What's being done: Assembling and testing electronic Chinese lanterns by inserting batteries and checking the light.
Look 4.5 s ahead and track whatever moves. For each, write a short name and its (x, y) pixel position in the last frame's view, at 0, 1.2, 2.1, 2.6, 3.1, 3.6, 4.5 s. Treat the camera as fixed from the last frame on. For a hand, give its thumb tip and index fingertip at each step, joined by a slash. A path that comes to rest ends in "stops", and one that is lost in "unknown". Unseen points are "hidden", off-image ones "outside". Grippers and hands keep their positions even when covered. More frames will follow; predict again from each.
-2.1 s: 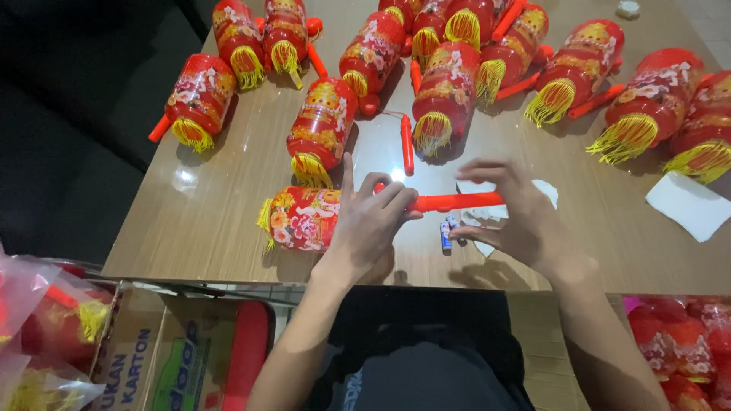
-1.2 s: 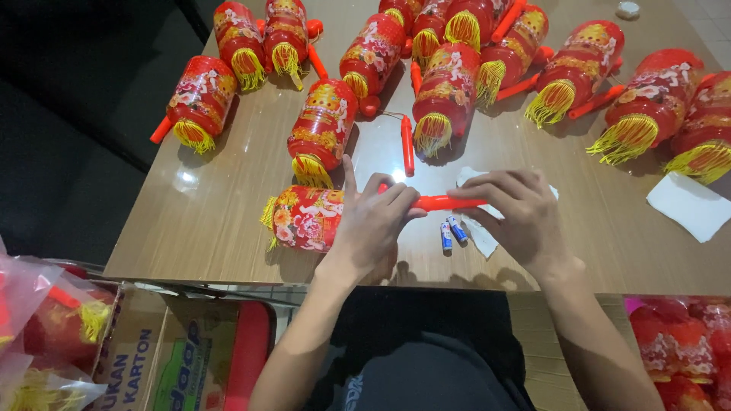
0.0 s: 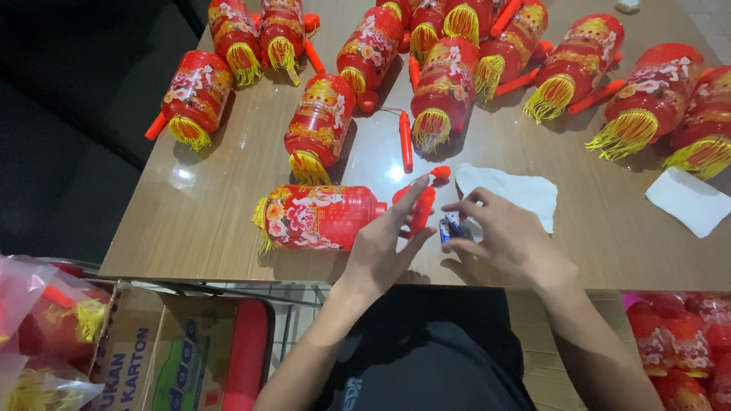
red tube lantern handle: (421, 212) (429, 232) (427, 233) (432, 234) (496, 189) (512, 187) (492, 211)
red handle cap on wire: (440, 172) (440, 172) (440, 172) (440, 172) (449, 166) (457, 160) (450, 205)
blue and white battery: (457, 226) (457, 226) (467, 195) (446, 218) (517, 153) (519, 151) (480, 198)
left hand: (429, 230)/(423, 181) (434, 250)/(432, 207) (435, 247)/(431, 210) (439, 249)/(434, 207) (440, 195)/(445, 164) (450, 168)/(456, 153) (449, 216)/(455, 191)
right hand: (443, 240)/(447, 214) (455, 202)/(453, 194) (469, 197)/(481, 180) (427, 245)/(434, 200) (501, 182)/(523, 155) (523, 172)/(526, 146) (480, 219)/(486, 188)

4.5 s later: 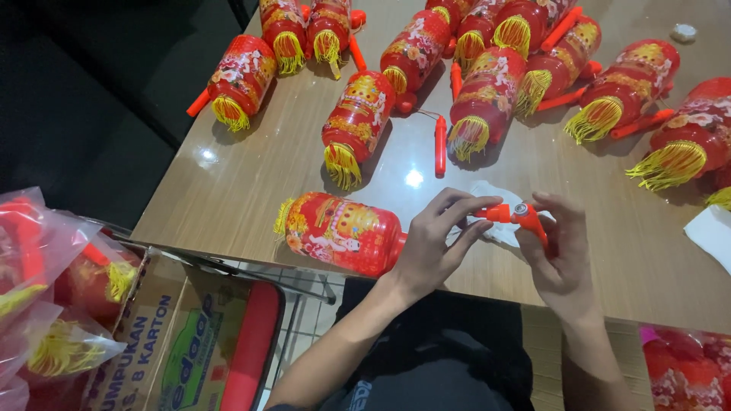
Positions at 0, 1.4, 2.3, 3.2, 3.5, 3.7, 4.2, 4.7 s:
red tube lantern handle: (533, 225) (524, 231) (529, 230) (522, 226) (521, 224) (516, 226) (519, 228) (520, 237)
red handle cap on wire: (496, 212) (486, 218) (482, 216) (476, 213) (475, 210) (479, 214) (483, 215) (493, 208)
left hand: (490, 224)/(500, 200) (489, 233)/(495, 208) (482, 229)/(493, 206) (479, 225)/(488, 202) (478, 223)/(485, 200) (483, 227)/(492, 203) (482, 226)/(491, 202) (474, 224)/(500, 209)
right hand: (519, 232)/(530, 201) (518, 245)/(520, 221) (513, 248)/(536, 216) (522, 234)/(521, 218) (508, 242)/(520, 211) (533, 226)/(515, 218) (526, 236)/(517, 243) (529, 227)/(524, 261)

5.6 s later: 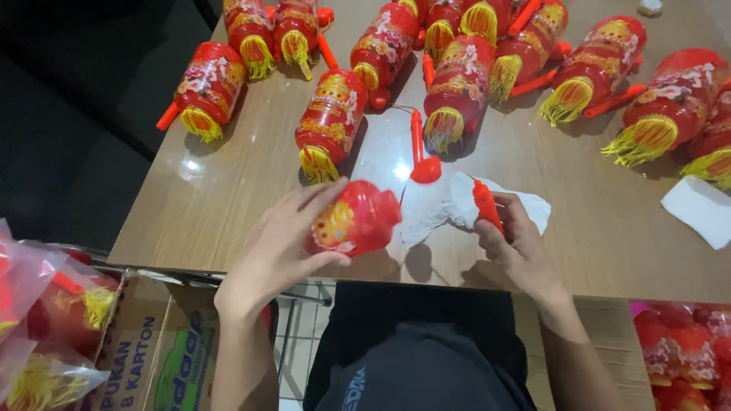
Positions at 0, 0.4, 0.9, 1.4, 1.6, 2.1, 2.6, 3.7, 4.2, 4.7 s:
red lantern with yellow tassel: (346, 220) (402, 196) (401, 197) (402, 198) stops
red tube lantern handle: (488, 210) (483, 210) (463, 205) (463, 204) (467, 202) (468, 200) (466, 201) stops
red handle cap on wire: (480, 188) (488, 179) (464, 181) (464, 179) (469, 177) (470, 176) (469, 177) (465, 178) stops
left hand: (347, 264)/(348, 184) (369, 191)/(383, 166) (360, 188)/(394, 183) (362, 192)/(392, 184) (369, 191)/(394, 177) stops
right hand: (479, 220)/(473, 198) (484, 205)/(468, 194) (467, 206)/(445, 207) (469, 203)/(445, 203) (472, 203)/(447, 200) (474, 201)/(448, 197) (473, 202)/(448, 197) (469, 205)/(443, 202) stops

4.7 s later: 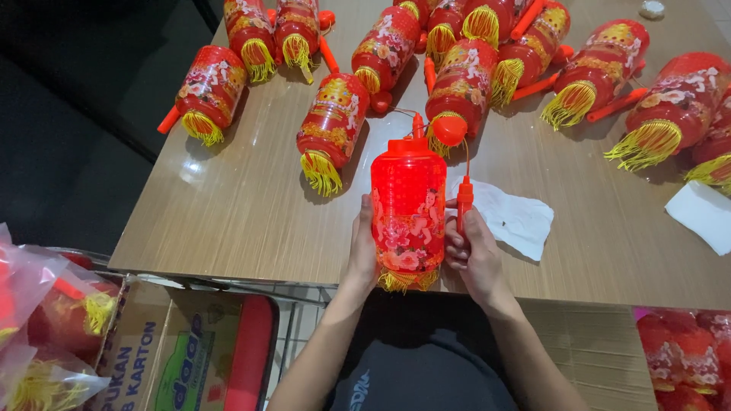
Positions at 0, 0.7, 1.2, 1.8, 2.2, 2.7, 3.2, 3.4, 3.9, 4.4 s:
left hand: (367, 197)/(396, 184) (368, 198)/(396, 186) (367, 197)/(395, 185) (367, 197)/(395, 185) (368, 198)/(394, 185) (369, 198)/(395, 184) (368, 198)/(394, 185) (368, 197)/(394, 185) (371, 197)/(395, 184) (367, 202)/(370, 162)
right hand: (471, 211)/(444, 209) (471, 212)/(444, 210) (470, 213)/(443, 210) (472, 213)/(445, 210) (473, 212)/(444, 209) (472, 211)/(443, 209) (473, 211)/(445, 213) (476, 210)/(447, 216) (473, 210)/(448, 215) (455, 218)/(444, 207)

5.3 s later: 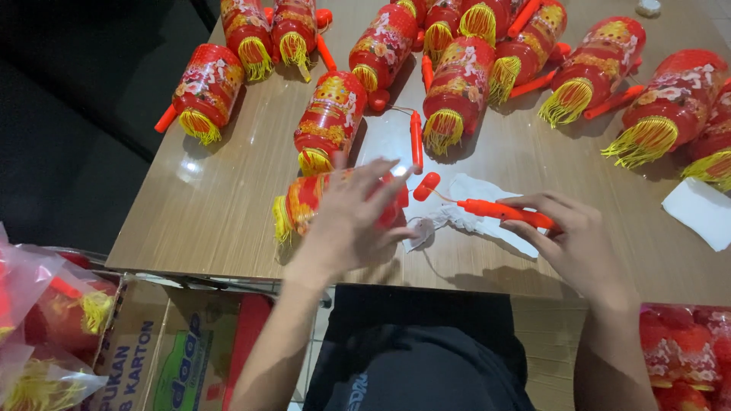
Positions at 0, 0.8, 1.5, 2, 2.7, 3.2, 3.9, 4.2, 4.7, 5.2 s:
red lantern with yellow tassel: (333, 202) (340, 182) stops
red tube lantern handle: (516, 215) (501, 219) (500, 218) (495, 217) (479, 218) (504, 208) (444, 201) (433, 203) (445, 206) (488, 218)
red handle cap on wire: (471, 205) hidden hidden hidden hidden (454, 224) (459, 229) stops
blue and white battery: hidden hidden hidden hidden hidden hidden (491, 207) (529, 212) (510, 215) (510, 215)
blue and white battery: hidden hidden hidden hidden hidden (526, 190) (520, 205) (562, 185) (549, 185) (519, 213)
left hand: (416, 237)/(415, 169) (474, 223)/(456, 212) (470, 224)/(452, 212) (465, 221)/(450, 210) (467, 223)/(448, 208) (472, 223)/(462, 194) (435, 209)/(441, 181) (422, 211)/(418, 189) (436, 217)/(429, 198) (474, 233)/(464, 222)
right hand: (507, 227)/(506, 205) (492, 234)/(497, 208) (499, 237)/(498, 208) (486, 234)/(490, 206) (483, 225)/(474, 209) (498, 212)/(515, 177) (509, 196)/(513, 187) (529, 191)/(538, 178) (523, 198)/(532, 192) (505, 234)/(505, 192)

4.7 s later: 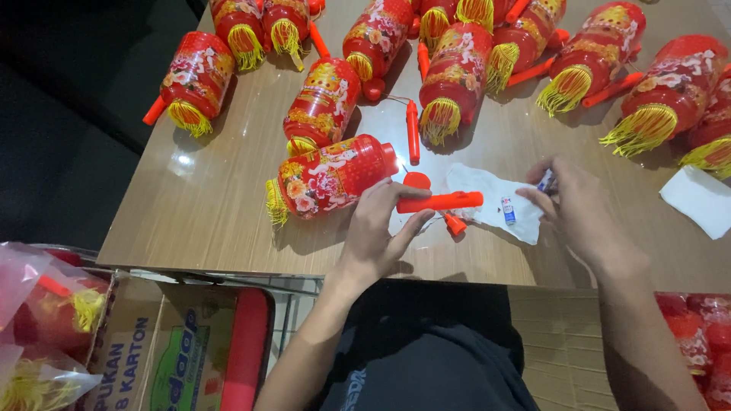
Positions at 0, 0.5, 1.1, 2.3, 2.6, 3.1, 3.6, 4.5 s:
red lantern with yellow tassel: (332, 176) (332, 176) (332, 176) (332, 176) (332, 176) (332, 176) (332, 176) (375, 162)
red tube lantern handle: (440, 202) (483, 214) (513, 202) (498, 219) (501, 226) (503, 224) (495, 228) (511, 172)
red handle cap on wire: (455, 224) (457, 222) (460, 220) (450, 214) (453, 218) (456, 217) (459, 227) (500, 139)
blue and white battery: (546, 180) (517, 211) stops
left hand: (431, 214)/(424, 195) (470, 229)/(459, 218) (459, 231)/(464, 210) (453, 224)/(455, 200) (457, 228)/(457, 204) (459, 229)/(460, 203) (454, 223)/(468, 208) (388, 153)/(362, 112)
right hand: (519, 192)/(527, 186) (501, 229)/(501, 186) (520, 211)/(519, 190) (498, 244)/(500, 197) (509, 240)/(500, 204) (507, 242)/(519, 214) (507, 240)/(500, 226) (519, 200)/(505, 176)

